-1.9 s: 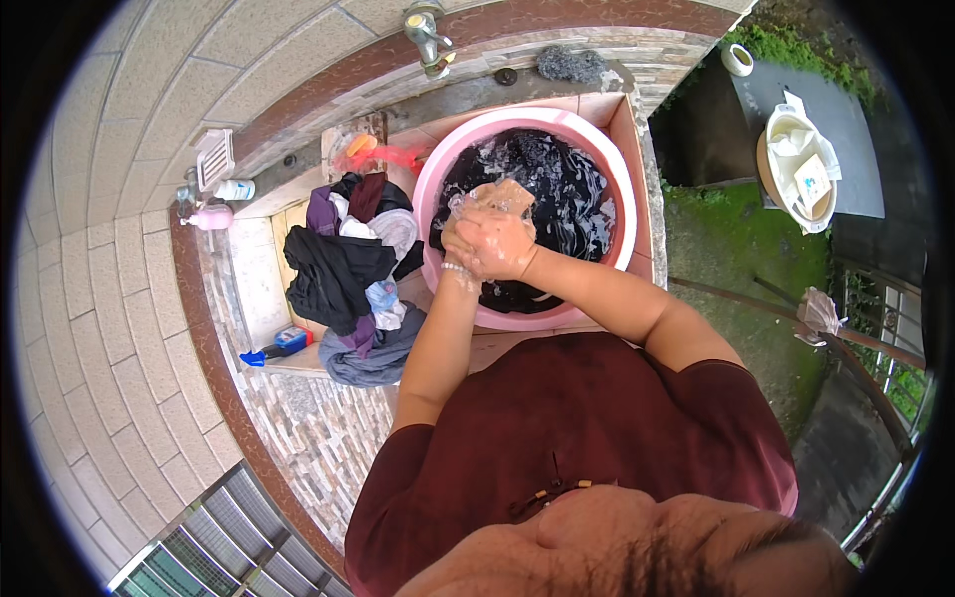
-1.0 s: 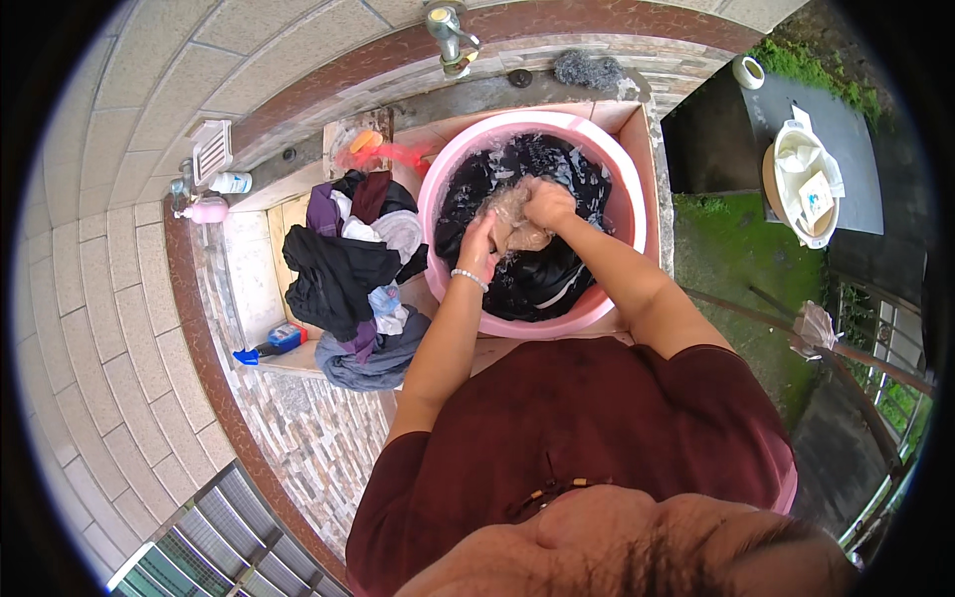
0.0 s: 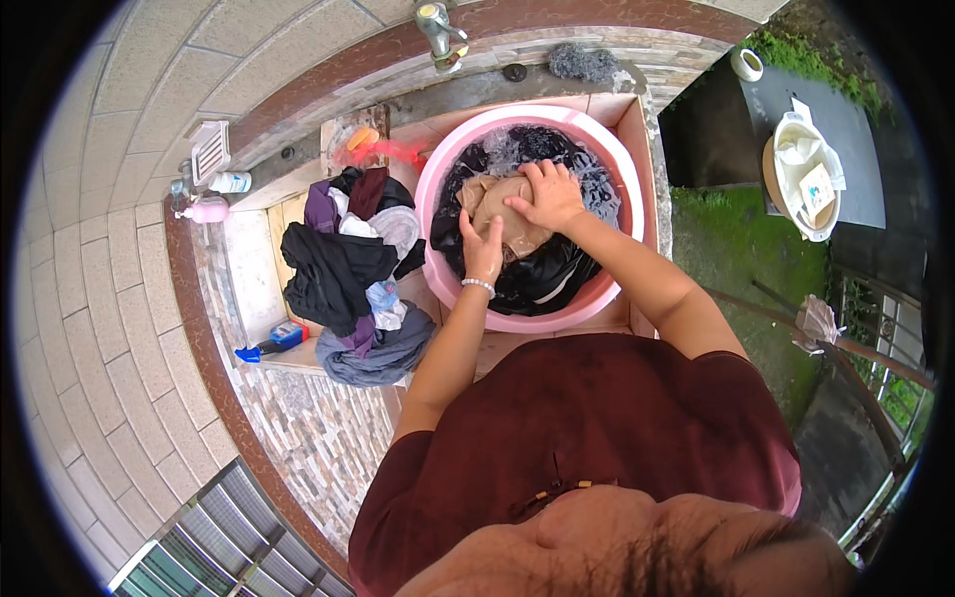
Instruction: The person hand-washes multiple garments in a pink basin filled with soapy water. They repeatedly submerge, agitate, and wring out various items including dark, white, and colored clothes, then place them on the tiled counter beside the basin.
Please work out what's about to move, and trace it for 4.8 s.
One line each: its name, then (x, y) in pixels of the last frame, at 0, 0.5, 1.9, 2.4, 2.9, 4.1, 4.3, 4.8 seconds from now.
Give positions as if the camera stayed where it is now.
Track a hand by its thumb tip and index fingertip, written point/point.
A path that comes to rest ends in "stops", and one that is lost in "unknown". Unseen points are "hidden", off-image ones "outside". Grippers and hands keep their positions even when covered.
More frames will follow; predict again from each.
beige bra: (504, 212) (491, 208) (510, 219) (477, 215) (490, 225) (508, 240) (510, 245) (520, 247)
left hand: (501, 218)/(476, 214) (461, 202)/(499, 189) (490, 250)/(466, 229) (493, 268)/(477, 218) (473, 236)/(478, 211) (482, 227)/(490, 213) (474, 231)/(484, 211) (500, 246)/(496, 229)
right hand: (512, 201)/(526, 170) (499, 223)/(495, 202) (552, 224)/(552, 208) (499, 192)/(498, 194) (519, 243)/(498, 206) (537, 241)/(516, 215) (535, 252)/(513, 230) (539, 224)/(528, 214)

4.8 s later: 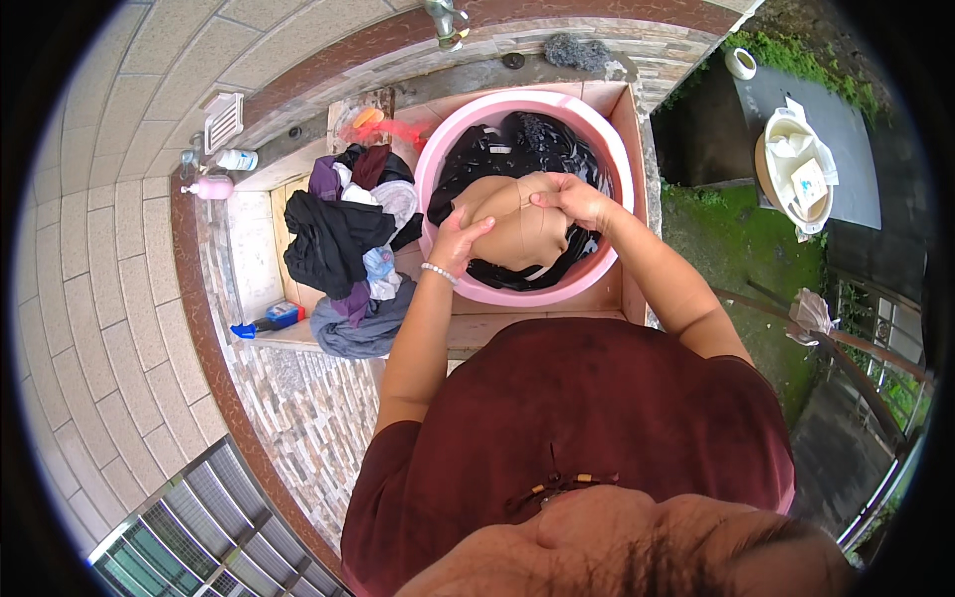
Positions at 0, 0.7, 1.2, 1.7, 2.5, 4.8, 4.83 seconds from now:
beige bra: (513, 221) (518, 219) (514, 217) (504, 217) (515, 190) (497, 198) (491, 196)
left hand: (494, 219)/(491, 205) (482, 229)/(487, 227) (481, 233)/(475, 209) (471, 221)/(479, 200) (504, 201)/(499, 191) (466, 209)/(473, 180) (462, 208)/(470, 180)
right hand: (531, 198)/(521, 190) (549, 202)/(542, 192) (561, 197)/(556, 203) (548, 196)/(529, 188) (535, 191)/(527, 182) (539, 146)/(528, 163) (545, 151)/(536, 168)

